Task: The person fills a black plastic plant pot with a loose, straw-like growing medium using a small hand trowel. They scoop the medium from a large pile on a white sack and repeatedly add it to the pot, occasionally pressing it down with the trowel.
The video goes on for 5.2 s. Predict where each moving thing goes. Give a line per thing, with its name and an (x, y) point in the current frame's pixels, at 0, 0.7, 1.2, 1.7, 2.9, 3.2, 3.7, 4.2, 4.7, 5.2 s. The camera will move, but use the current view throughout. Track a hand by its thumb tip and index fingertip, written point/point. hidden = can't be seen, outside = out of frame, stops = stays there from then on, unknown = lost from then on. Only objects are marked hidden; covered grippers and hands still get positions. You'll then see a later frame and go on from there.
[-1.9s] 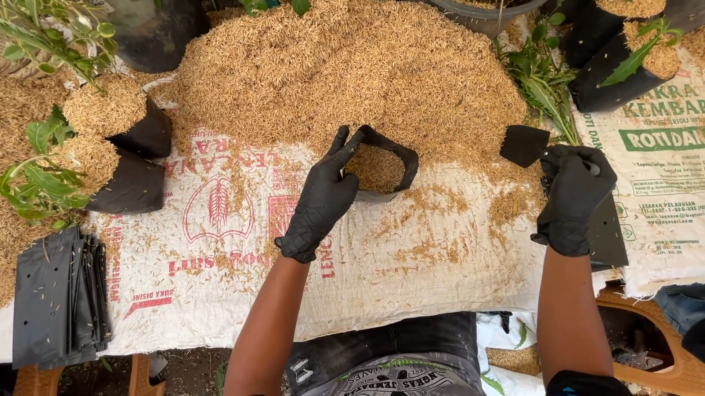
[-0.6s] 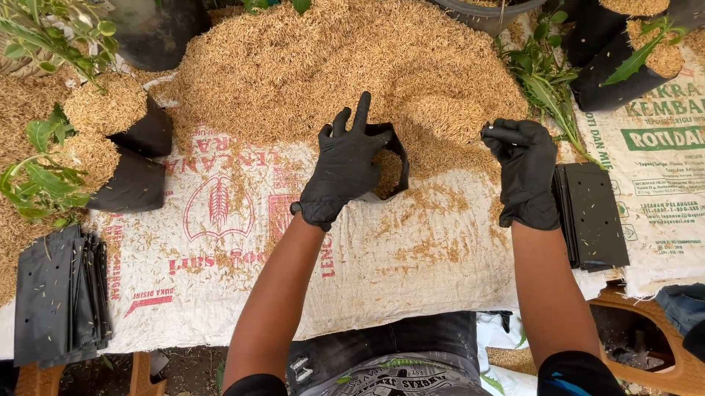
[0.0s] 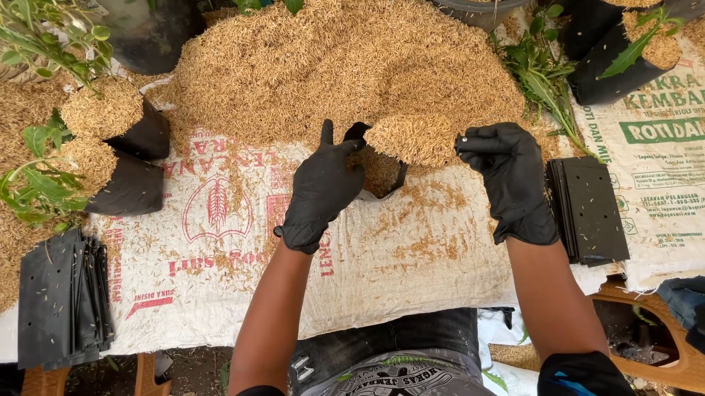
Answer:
small black hand trowel: (449, 143) (407, 164) (420, 159) (413, 164) (485, 146) (493, 119) (383, 136) (369, 135) (376, 119) (397, 128)
left hand: (358, 169)/(364, 142) (352, 177)/(351, 145) (349, 172)/(353, 134) (346, 176)/(351, 132) (351, 179)/(336, 138) (383, 209)/(332, 142) (385, 207)/(336, 138) (385, 207)/(338, 145) (375, 211)/(327, 146) (374, 211)/(322, 144)
right hand: (501, 128)/(478, 130) (447, 147)/(433, 150) (430, 164)/(444, 154) (422, 161)/(431, 155) (473, 175)/(462, 157) (495, 127)/(487, 109) (365, 141)/(369, 121) (363, 131)/(355, 119) (370, 110)/(358, 100) (387, 122)/(380, 114)

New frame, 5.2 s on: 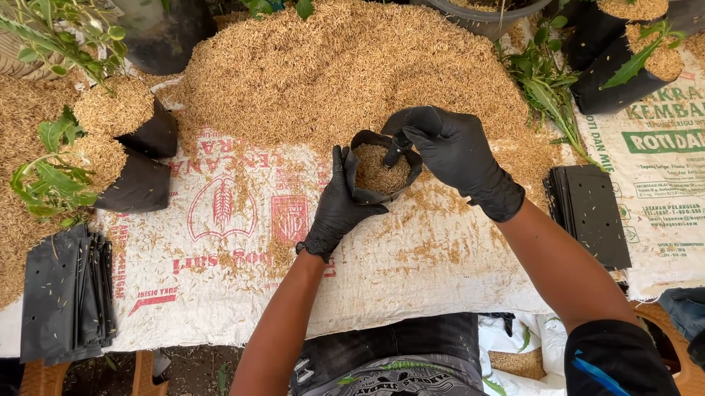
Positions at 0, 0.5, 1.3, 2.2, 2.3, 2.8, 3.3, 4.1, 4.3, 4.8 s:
small black hand trowel: (405, 130) (419, 140) (390, 136) (378, 119) (368, 125) (353, 146) (381, 129) (403, 140) (401, 141) (393, 151)
right hand: (396, 124)/(389, 116) (402, 140)/(399, 133) (384, 131)/(375, 121) (368, 117)/(360, 105) (360, 121)/(352, 110) (354, 139)/(343, 128) (370, 124)/(366, 112) (399, 137)/(388, 135) (395, 138)/(390, 126) (385, 150)/(381, 137)

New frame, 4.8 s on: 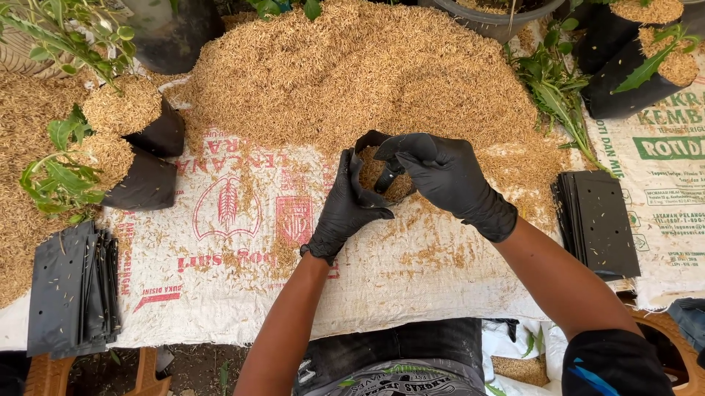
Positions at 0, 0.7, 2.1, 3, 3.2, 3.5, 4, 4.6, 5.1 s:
small black hand trowel: (399, 155) (386, 149) (406, 122) (414, 141) (410, 144) (387, 156) (389, 131) (402, 121) (476, 168)
right hand: (391, 154)/(387, 141) (381, 152)/(378, 135) (398, 114)/(393, 99) (408, 135)/(405, 123) (407, 139)/(403, 127) (383, 151)/(375, 139) (378, 128)/(380, 122) (387, 115)/(388, 99) (479, 135)/(494, 137)

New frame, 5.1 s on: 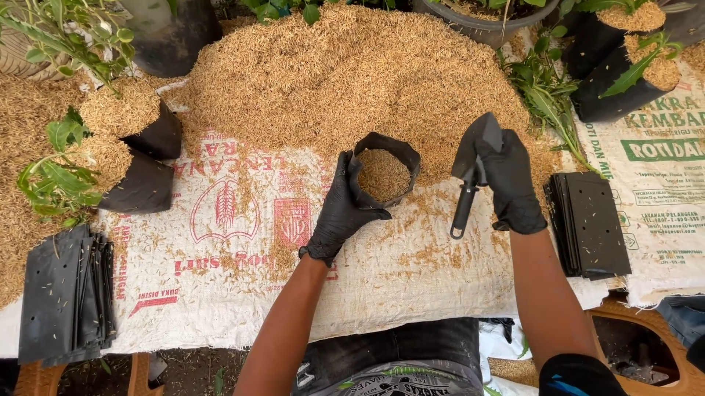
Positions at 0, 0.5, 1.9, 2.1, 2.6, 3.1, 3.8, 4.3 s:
small black hand trowel: (471, 171) (458, 191) (475, 128) (524, 128) (479, 132) (477, 171) (491, 190) (446, 171)
right hand: (475, 139)/(488, 140) (444, 201)/(474, 184) (489, 164)/(492, 149) (536, 155)/(542, 138) (480, 153)/(487, 148) (485, 208)/(499, 188) (537, 190)/(530, 195) (483, 170)/(479, 168)

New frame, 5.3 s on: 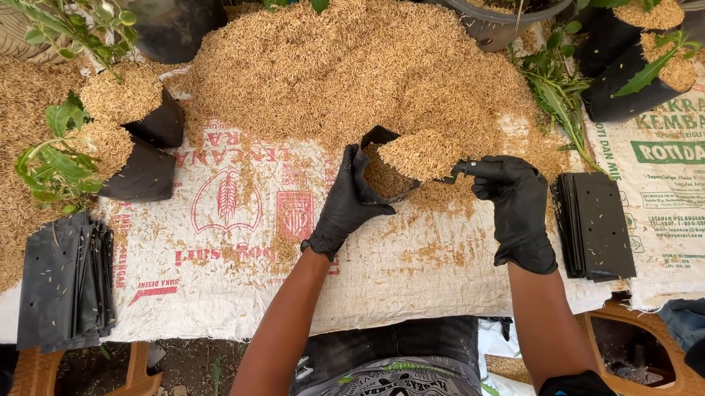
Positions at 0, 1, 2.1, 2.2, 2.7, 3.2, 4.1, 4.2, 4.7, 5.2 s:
small black hand trowel: (449, 165) (449, 165) (469, 157) (509, 150) (500, 213) (483, 145) (491, 157) (479, 153) (499, 157) (485, 150)
right hand: (496, 165)/(483, 167) (507, 158)/(488, 161) (518, 157)/(511, 147) (566, 157)/(555, 145) (537, 180)/(522, 202) (535, 125)/(508, 138) (533, 154)/(517, 156) (521, 149)/(506, 150) (546, 162)/(533, 167) (538, 148)/(519, 152)

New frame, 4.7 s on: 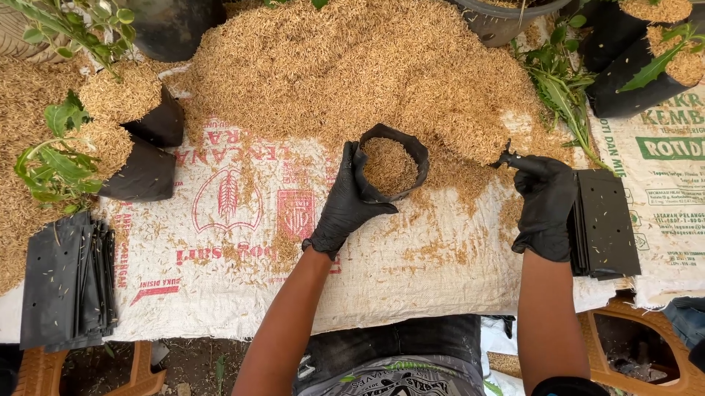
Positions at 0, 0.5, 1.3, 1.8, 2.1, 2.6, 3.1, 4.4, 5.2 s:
small black hand trowel: (501, 155) (488, 148) (449, 161) (465, 162) (472, 164) (457, 157) (444, 163) (563, 183) (455, 164)
right hand: (549, 160)/(536, 165) (542, 146)/(522, 150) (507, 147)/(482, 154) (523, 151)/(507, 155) (532, 156)/(515, 154) (501, 153)/(497, 149) (471, 166)/(474, 158) (614, 195)/(596, 176) (493, 165)/(484, 161)

